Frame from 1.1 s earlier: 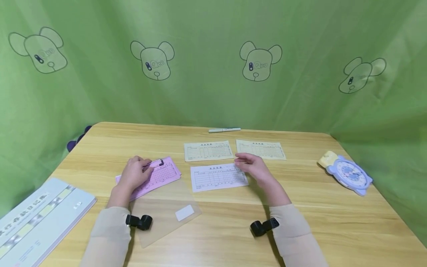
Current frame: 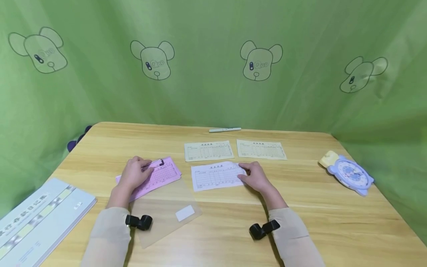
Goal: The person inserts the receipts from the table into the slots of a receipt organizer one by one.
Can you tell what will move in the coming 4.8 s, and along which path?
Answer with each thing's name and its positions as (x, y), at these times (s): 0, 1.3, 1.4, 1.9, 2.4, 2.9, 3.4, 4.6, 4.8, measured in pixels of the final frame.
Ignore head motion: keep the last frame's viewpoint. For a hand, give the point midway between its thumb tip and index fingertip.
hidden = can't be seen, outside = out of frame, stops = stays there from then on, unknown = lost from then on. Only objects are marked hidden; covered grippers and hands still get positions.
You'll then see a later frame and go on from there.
white paper receipt: (220, 176) (218, 180) (218, 178) (214, 175) (208, 174) (182, 182) (164, 187) (155, 181) (156, 180)
right hand: (249, 169) (250, 168) (249, 168) (247, 166) (243, 165) (215, 170) (198, 173) (187, 174) (186, 173)

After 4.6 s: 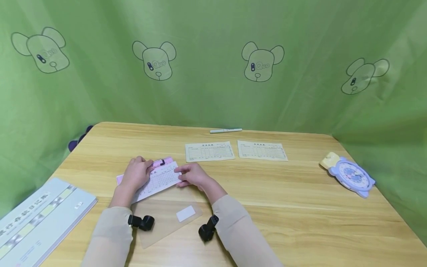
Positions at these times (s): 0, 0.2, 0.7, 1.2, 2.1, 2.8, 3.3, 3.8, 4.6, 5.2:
right hand: (187, 174) (187, 173) (185, 171) (185, 170) (208, 164) (274, 145) (288, 144) (288, 150) stops

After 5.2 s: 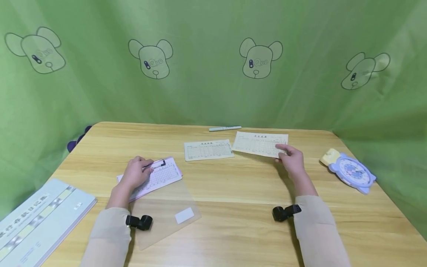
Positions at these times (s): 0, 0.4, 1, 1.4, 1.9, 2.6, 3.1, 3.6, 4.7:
pale yellow paper receipt: (260, 145) (235, 146) (192, 169) (174, 183) (158, 185) (156, 184) (157, 182) (155, 177) (156, 176)
right hand: (286, 150) (266, 148) (227, 161) (209, 169) (192, 174) (188, 175) (186, 174) (185, 170) (190, 169)

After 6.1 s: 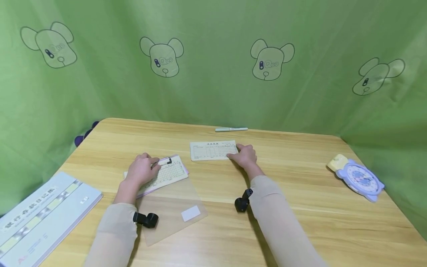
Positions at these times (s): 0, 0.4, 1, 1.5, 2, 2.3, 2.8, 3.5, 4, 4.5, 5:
pale yellow paper receipt: (215, 151) (215, 152) (215, 153) (216, 153) (216, 153) (217, 154) (217, 154) (220, 159) (219, 157) (198, 167) (181, 179)
right hand: (243, 149) (242, 150) (243, 151) (245, 148) (244, 150) (244, 149) (242, 148) (248, 149) (250, 156) (230, 163) (214, 168)

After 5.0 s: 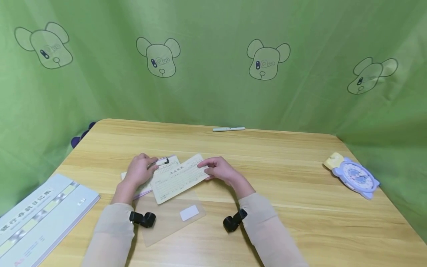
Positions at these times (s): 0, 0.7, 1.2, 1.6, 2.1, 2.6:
pale yellow paper receipt: (179, 179) (163, 183) (162, 181) (160, 177) (158, 174) (158, 173)
right hand: (212, 168) (196, 172) (192, 170) (190, 169) (187, 167) (185, 165)

